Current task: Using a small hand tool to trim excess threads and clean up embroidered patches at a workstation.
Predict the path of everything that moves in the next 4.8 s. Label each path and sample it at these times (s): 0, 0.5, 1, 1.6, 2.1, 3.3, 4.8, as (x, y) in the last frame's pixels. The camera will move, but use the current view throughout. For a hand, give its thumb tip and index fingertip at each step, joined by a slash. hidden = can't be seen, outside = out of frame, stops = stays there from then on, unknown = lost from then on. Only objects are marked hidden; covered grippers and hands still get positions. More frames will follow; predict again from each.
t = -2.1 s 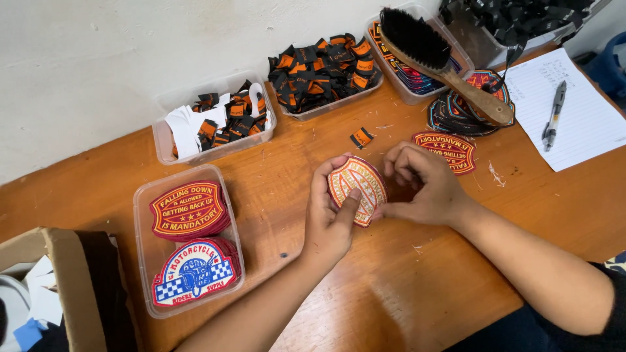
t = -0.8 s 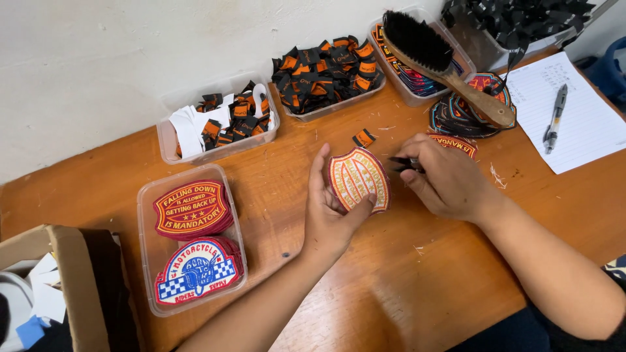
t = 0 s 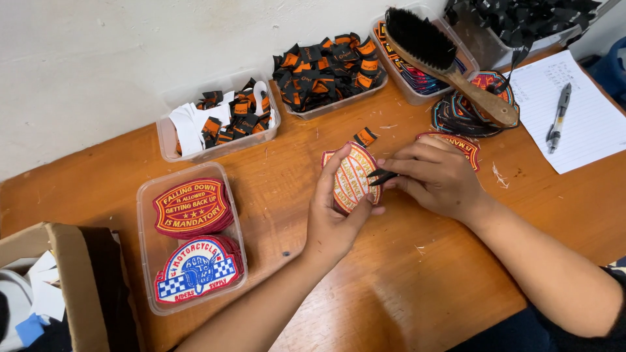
red and yellow embroidered patch: (353, 178) (354, 180) (354, 179) (354, 179) (351, 179) (351, 179) (369, 181)
black thread snips: (384, 176) (383, 179) (380, 180) (384, 176) (386, 186) (382, 192) (427, 164)
left hand: (370, 195)/(342, 144) (372, 198)/(350, 148) (371, 198)/(348, 149) (371, 198)/(345, 148) (360, 189)/(345, 150) (359, 188)/(345, 152) (364, 189)/(341, 138)
right hand: (382, 180)/(380, 165) (381, 183)/(382, 169) (380, 182)/(385, 179) (382, 175)/(388, 176) (384, 187)/(391, 182) (380, 191)/(388, 188) (392, 160)/(390, 160)

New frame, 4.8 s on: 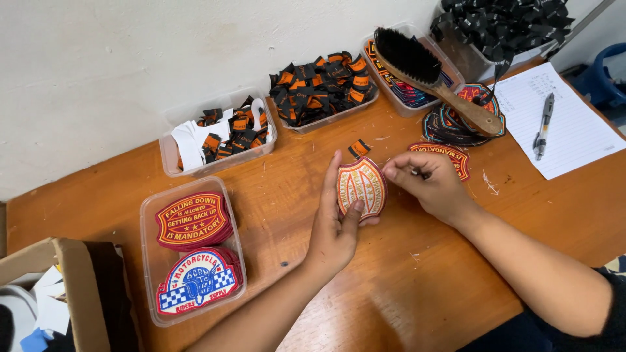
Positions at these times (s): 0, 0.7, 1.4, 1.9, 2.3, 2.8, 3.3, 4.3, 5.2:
red and yellow embroidered patch: (361, 190) (372, 196) (356, 211) (351, 212) stops
black thread snips: (418, 172) (427, 170) (403, 173) (375, 201) (374, 200) (373, 197) (372, 197) (371, 195) (376, 191)
left hand: (357, 197)/(334, 150) (365, 206)/(356, 168) (367, 206)/(377, 209) (362, 198)/(360, 191) (361, 197)/(361, 191) (362, 196)/(360, 186) (360, 196)/(358, 186) (359, 195)/(358, 187) (365, 196)/(363, 187)
right hand: (384, 169)/(382, 169) (389, 177)/(390, 167) (409, 180)/(384, 181) (383, 202)/(375, 215) (381, 202)/(378, 214) (384, 197)/(374, 205) (384, 195)/(375, 208) (380, 196)/(376, 209) (387, 186)/(379, 206)

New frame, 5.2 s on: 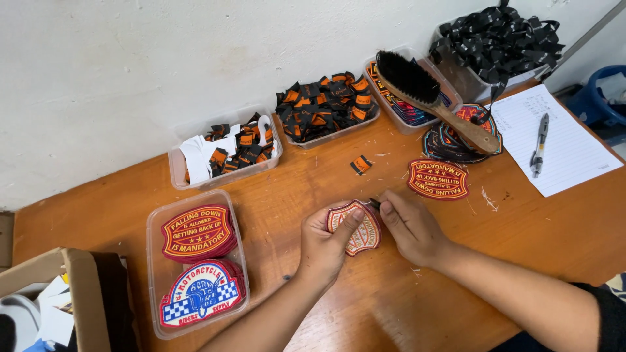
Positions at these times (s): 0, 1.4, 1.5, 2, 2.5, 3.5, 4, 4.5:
red and yellow embroidered patch: (353, 228) (356, 231) (354, 232) (358, 250) (357, 251) (357, 250) (365, 245) (367, 241)
black thread snips: (377, 204) (379, 201) (380, 198) (384, 227) (381, 228) (381, 226) (411, 196) (412, 185)
left hand: (366, 209)/(364, 200) (371, 214)/(370, 206) (367, 213)/(366, 208) (375, 232)/(374, 225) (374, 234)/(375, 227) (372, 230)/(373, 223) (376, 227)/(379, 223) (372, 220)/(380, 219)
right hand: (388, 200)/(380, 220) (387, 192)/(388, 219) (390, 195)/(389, 220) (392, 212)/(380, 216) (389, 212)/(390, 227) (388, 202)/(406, 231) (383, 226)/(389, 199) (390, 187)/(385, 197)

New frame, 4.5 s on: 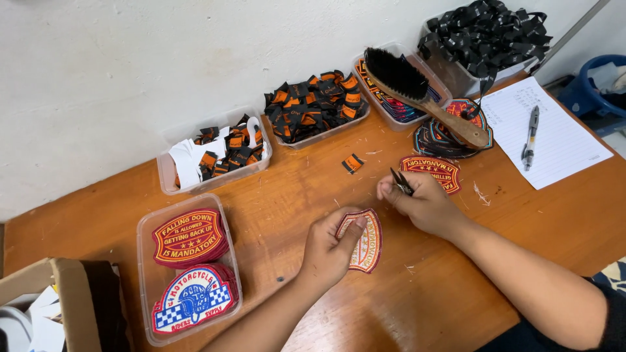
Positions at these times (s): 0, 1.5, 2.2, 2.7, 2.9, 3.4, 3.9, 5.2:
red and yellow embroidered patch: (359, 240) (341, 219) (348, 209) (340, 202) (338, 201) (345, 205) (341, 203) (363, 210)
black thread snips: (402, 183) (400, 192) (395, 193) (395, 188) (398, 189) (399, 188) (418, 176) (417, 173)
left hand: (363, 219)/(370, 217) (329, 200)/(337, 194) (362, 218)/(340, 186) (333, 198)/(337, 189) (328, 197)/(335, 191) (335, 200)/(341, 197) (329, 200)/(335, 192) (360, 232)/(371, 195)
right hand: (380, 185)/(376, 195) (381, 188)/(377, 196) (376, 191)/(374, 205) (376, 183)/(377, 199) (376, 190)/(381, 201) (374, 198)/(376, 190) (399, 164)/(396, 194) (385, 187)/(386, 180)

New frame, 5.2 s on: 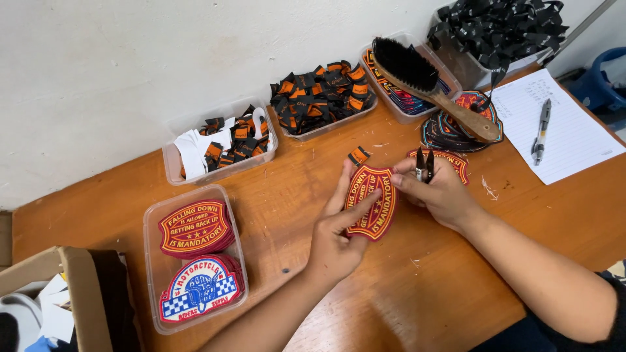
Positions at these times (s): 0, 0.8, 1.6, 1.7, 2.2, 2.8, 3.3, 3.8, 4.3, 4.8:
red and yellow embroidered patch: (370, 202) (361, 228) (368, 235) (368, 237) (368, 239) (369, 238) (367, 236) (366, 225) (370, 225) (371, 184)
black thread snips: (424, 166) (385, 190) (377, 199) (377, 199) (375, 201) (375, 201) (383, 192) (408, 198) (409, 199) (420, 215)
left hand: (366, 225)/(379, 188) (368, 209)/(361, 195) (374, 210)/(368, 194) (374, 211)/(369, 194) (372, 211)/(369, 196) (375, 211)/(370, 194) (376, 208)/(373, 193) (347, 194)/(352, 195) (365, 206)/(358, 194) (369, 208)/(345, 172)
right hand: (392, 180)/(393, 173) (391, 180)/(397, 198) (379, 183)/(400, 209) (379, 183)/(400, 209) (378, 183)/(401, 207) (377, 183)/(400, 210) (389, 174)/(404, 205) (374, 208)/(382, 205) (376, 220)/(386, 206) (383, 197)/(391, 203)

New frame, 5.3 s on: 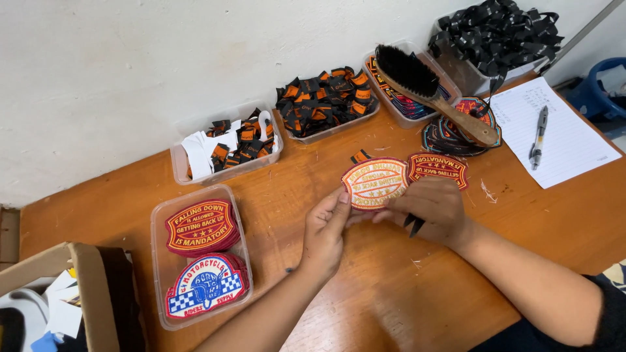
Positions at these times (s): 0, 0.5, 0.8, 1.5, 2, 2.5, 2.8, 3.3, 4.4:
red and yellow embroidered patch: (376, 184) (373, 192) (369, 212) (390, 231) (414, 263) (412, 267) (412, 271) (401, 265) (406, 259)
black thread snips: (414, 223) (426, 179) (417, 192) (460, 181) (489, 244) (488, 251) (471, 266) (450, 263) (454, 270)
left hand: (347, 192)/(357, 178) (338, 194)/(352, 184) (379, 212)/(369, 190) (396, 233)/(389, 208) (413, 265)/(410, 247) (407, 269)/(407, 248) (405, 276)/(409, 254) (411, 266)/(419, 256) (412, 259)/(426, 254)
right hand: (375, 207)/(382, 204) (396, 176)/(399, 177) (384, 190)/(387, 193) (432, 170)/(425, 179) (458, 232)/(452, 240) (461, 240)/(454, 244) (433, 263)/(440, 259) (416, 275)/(425, 251) (447, 277)/(456, 254)

